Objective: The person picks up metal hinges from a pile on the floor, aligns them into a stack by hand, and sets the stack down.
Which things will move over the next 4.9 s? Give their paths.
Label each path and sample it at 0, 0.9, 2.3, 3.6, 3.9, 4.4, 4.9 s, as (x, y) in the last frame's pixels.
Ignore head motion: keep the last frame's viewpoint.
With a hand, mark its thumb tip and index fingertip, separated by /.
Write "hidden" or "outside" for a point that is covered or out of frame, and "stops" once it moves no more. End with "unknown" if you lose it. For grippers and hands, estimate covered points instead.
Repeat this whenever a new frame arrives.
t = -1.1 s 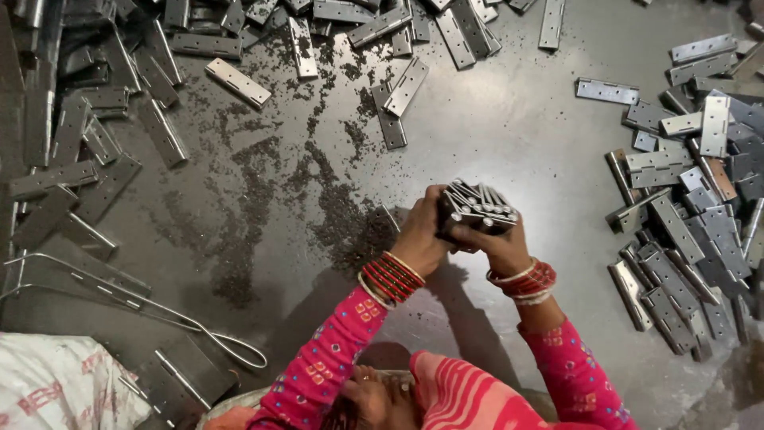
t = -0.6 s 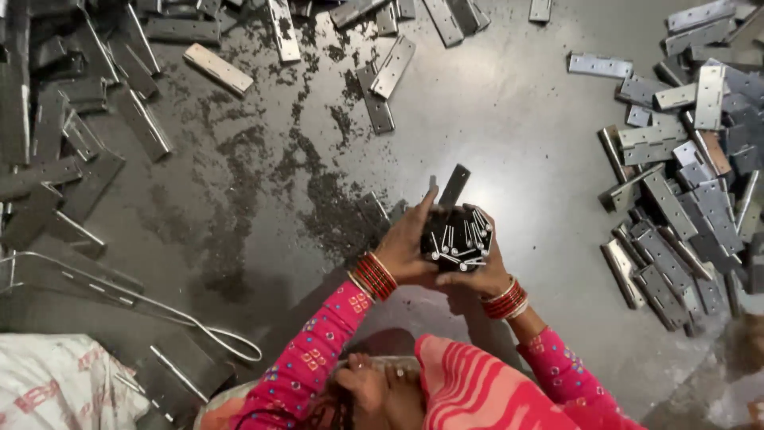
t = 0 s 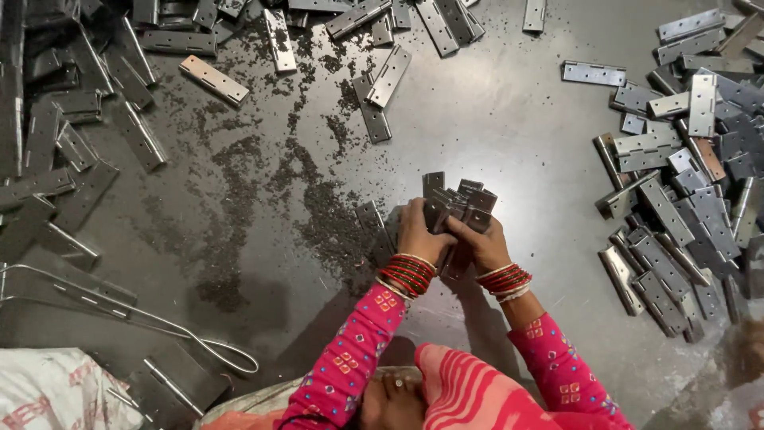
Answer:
stack of metal hinges: (460, 209) (471, 250) (524, 231) hidden hidden hidden hidden
dark steel hinge: (374, 229) (374, 229) (374, 229) (349, 229) (293, 236) (265, 233) (243, 154)
left hand: (452, 239)/(426, 203) (465, 276)/(458, 209) (520, 252)/(498, 213) (395, 263)/(398, 257) (308, 235)/(291, 224) (275, 232)/(259, 228) (247, 168)/(237, 162)
right hand: (453, 222)/(450, 213) (468, 277)/(479, 205) (547, 235)/(511, 221) (472, 240)/(476, 224) (424, 207)/(431, 187) (372, 84)/(406, 77) (390, 87)/(413, 81)

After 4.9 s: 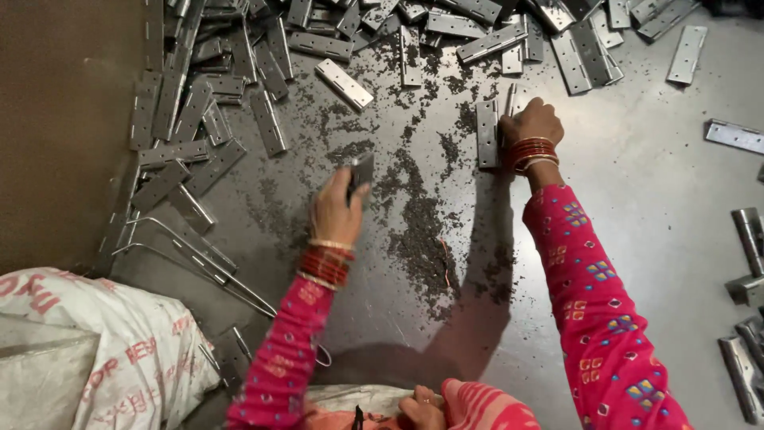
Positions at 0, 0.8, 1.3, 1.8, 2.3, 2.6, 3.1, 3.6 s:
dark steel hinge: (361, 174) (363, 102) hidden hidden hidden hidden hidden hidden
shiny steel hinge: (513, 105) (503, 106) (507, 105) (490, 128) hidden hidden hidden hidden
grey steel hinge: (487, 134) (487, 116) hidden hidden hidden hidden hidden hidden
copper-tinted hinge: (344, 84) (331, 82) (323, 88) (314, 97) hidden hidden hidden hidden
grey steel hinge: (267, 122) (267, 122) (259, 96) (333, 131) hidden hidden hidden hidden
small stack of metal hinges: hidden hidden hidden hidden (509, 181) (524, 179) (516, 182) (602, 252)
left hand: (364, 188)/(357, 182) (345, 87)/(345, 83) (278, 109)/(257, 104) (336, 120)/(329, 113) (512, 207)/(498, 131) (507, 205)/(515, 166) (506, 212)/(508, 155) (593, 265)/(583, 240)
right hand: (505, 122)/(529, 118) (492, 137)/(520, 129) (509, 131)/(531, 130) (493, 151)/(503, 147) (514, 204)/(525, 179) (521, 203)/(534, 171) (509, 201)/(520, 174) (605, 251)/(584, 242)

